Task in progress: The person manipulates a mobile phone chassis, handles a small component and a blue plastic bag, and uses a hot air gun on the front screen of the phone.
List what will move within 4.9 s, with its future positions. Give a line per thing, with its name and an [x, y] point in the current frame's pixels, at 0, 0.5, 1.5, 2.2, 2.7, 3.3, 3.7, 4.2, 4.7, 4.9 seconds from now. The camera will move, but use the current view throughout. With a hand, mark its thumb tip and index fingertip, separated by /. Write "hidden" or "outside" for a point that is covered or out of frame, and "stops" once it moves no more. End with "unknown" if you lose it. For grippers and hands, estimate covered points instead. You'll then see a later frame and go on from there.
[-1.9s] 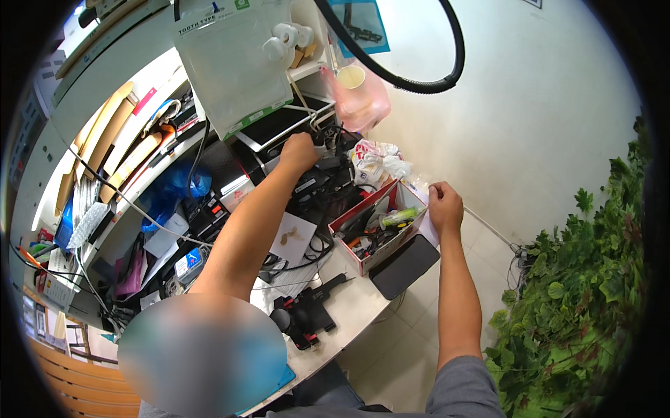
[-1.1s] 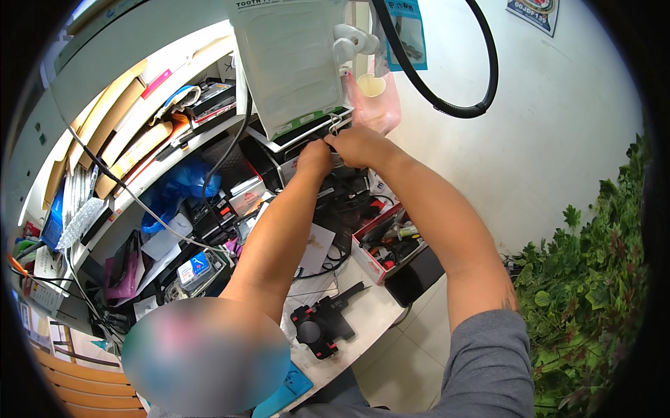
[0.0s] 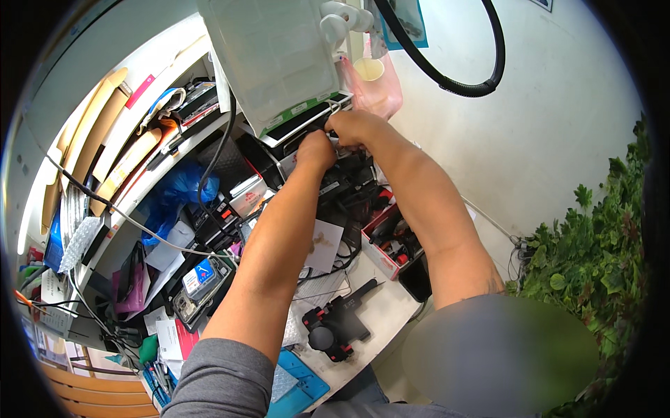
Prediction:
small dark bottle with white label: hidden [356, 165] [366, 184] stops
left hand: [333, 154]/[324, 143] [326, 154]/[324, 146] [349, 173]/[345, 162] [354, 147]/[342, 134] [331, 144]/[329, 130] [330, 149]/[334, 139] [327, 151]/[329, 144] [297, 276]/[298, 249] outside outside
right hand: [349, 145]/[335, 138] [366, 174]/[346, 162] [353, 142]/[363, 134] [342, 126]/[351, 130] [333, 127]/[339, 134] [344, 129]/[349, 138] [367, 111]/[375, 130] [405, 143]/[410, 152] [347, 77]/[349, 89] [297, 91]/[302, 89]

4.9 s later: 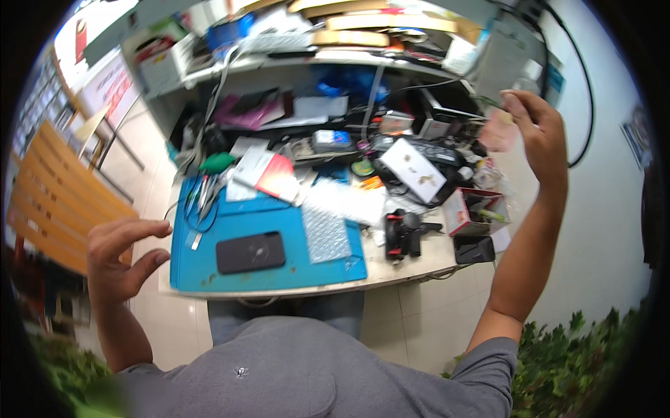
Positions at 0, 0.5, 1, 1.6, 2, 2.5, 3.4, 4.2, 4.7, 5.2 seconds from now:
left hand: [170, 255]/[165, 226] [235, 280]/[234, 240] [229, 271]/[233, 235] [230, 278]/[229, 235] [227, 273]/[218, 233] stops
right hand: [510, 99]/[505, 98] [373, 299]/[376, 290] [330, 313]/[332, 307] [299, 270]/[297, 260] [464, 257]/[484, 257] [483, 262]/[495, 264] [478, 251]/[481, 254] [489, 266]/[494, 250] [491, 261]/[493, 241] [488, 262]/[489, 245]

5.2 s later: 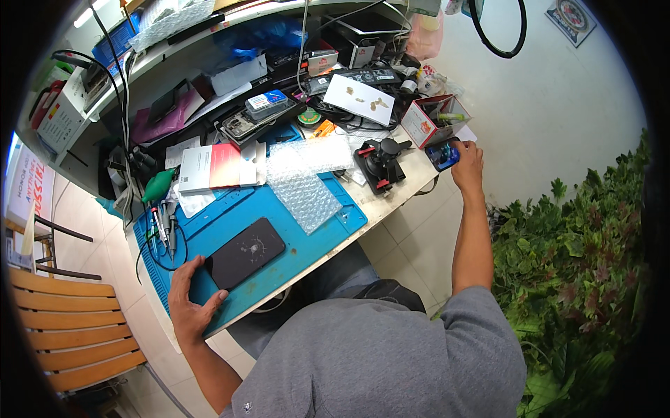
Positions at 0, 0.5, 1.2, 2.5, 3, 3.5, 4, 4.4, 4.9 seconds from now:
black phone with cracked screen and open back: [245, 254] [245, 254] [245, 254] [245, 254] [243, 254] [213, 244] [214, 248] [216, 244] [219, 249]
left hand: [229, 294]/[197, 257] [229, 294]/[198, 257] [228, 294]/[197, 257] [233, 294]/[203, 253] [236, 290]/[213, 247] [190, 268]/[214, 243] [174, 257]/[215, 239] [175, 250]/[217, 234] [176, 252]/[219, 238]
right hand: [460, 160]/[454, 145] [458, 161]/[450, 147] [472, 168]/[462, 152] [295, 242]/[269, 207] [284, 248]/[251, 212] [241, 229]/[229, 204] [231, 239]/[225, 208] [247, 218]/[240, 199] [247, 211]/[242, 207]

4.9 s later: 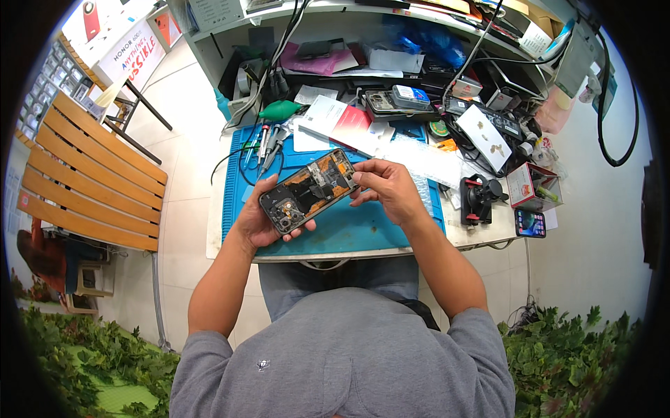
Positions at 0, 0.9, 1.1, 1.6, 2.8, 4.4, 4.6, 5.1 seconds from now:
black phone with cracked screen and open back: [310, 191] [327, 184] [329, 202] [330, 208] stops
black hot air gun with hose: hidden hidden hidden hidden hidden hidden [438, 114] [299, 173]
left hand: [270, 171]/[314, 183] [304, 213]/[310, 186] [312, 230]/[320, 189] [302, 234]/[306, 173] [280, 236]/[262, 201] [243, 213]/[230, 197] [233, 201]/[224, 172] [323, 188]/[310, 170]
right hand: [354, 174]/[349, 169] [370, 185]/[371, 173] [388, 212]/[392, 195] [376, 230]/[379, 208] [614, 86]/[609, 83] unknown

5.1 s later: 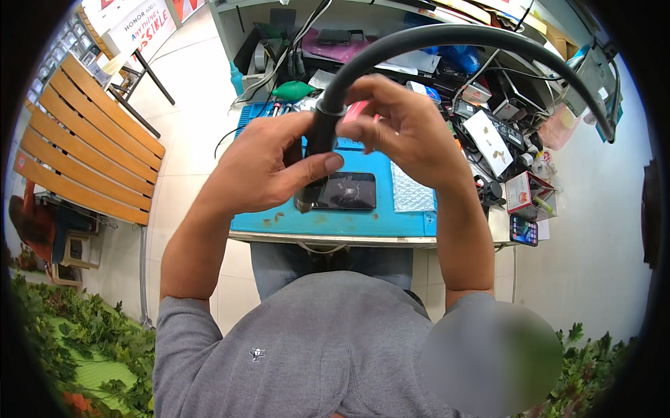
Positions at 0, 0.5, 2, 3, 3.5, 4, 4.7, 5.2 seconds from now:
black phone with cracked screen and open back: [337, 191] [336, 191] [341, 157] [333, 187] [337, 188] [342, 192] stops
black hot air gun with hose: [319, 146] [298, 131] [288, 105] [291, 122] [301, 126] [355, 131] [371, 132] [367, 133]
left hand: [343, 163]/[329, 146] [318, 131]/[300, 125] [316, 107]/[289, 101] [315, 125]/[296, 115] [323, 127]/[306, 122] [375, 136]/[363, 129] [391, 142]/[380, 133] [386, 139]/[374, 129]
right hand: [340, 136]/[340, 103] [374, 217]/[371, 171] [364, 143]/[360, 150] [361, 210]/[357, 184] [372, 211]/[369, 157] [369, 223]/[402, 168] [372, 218]/[407, 170] [396, 204]/[405, 177]

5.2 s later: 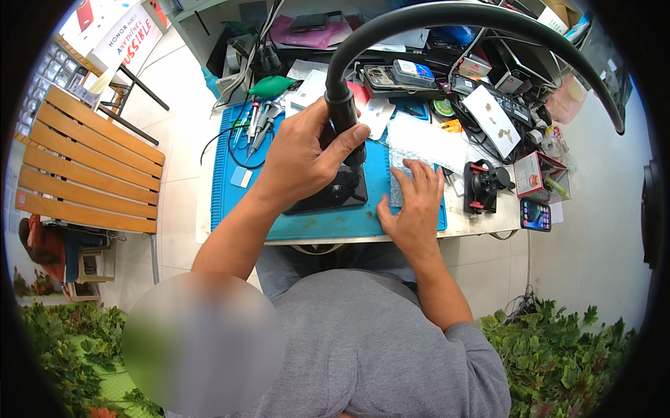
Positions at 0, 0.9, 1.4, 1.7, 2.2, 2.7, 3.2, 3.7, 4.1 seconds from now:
black hot air gun with hose: [345, 127] [354, 130] [358, 128] [362, 137] [360, 140] [365, 150] [325, 131] [340, 131] [312, 119]
left hand: [367, 133]/[353, 121] [374, 142]/[362, 129] [378, 140]/[359, 127] [380, 147]/[362, 132] [374, 149]/[354, 137] [380, 160]/[366, 139] [356, 142]/[342, 131] [357, 132]/[348, 121] [331, 124]/[318, 116]
right hand: [392, 197]/[399, 167] [405, 206]/[395, 194] [403, 214]/[394, 201] [407, 216]/[397, 202] [411, 221]/[401, 212] [406, 219]/[399, 211] [401, 220]/[394, 218] [393, 218]/[386, 220] [393, 218]/[386, 218]

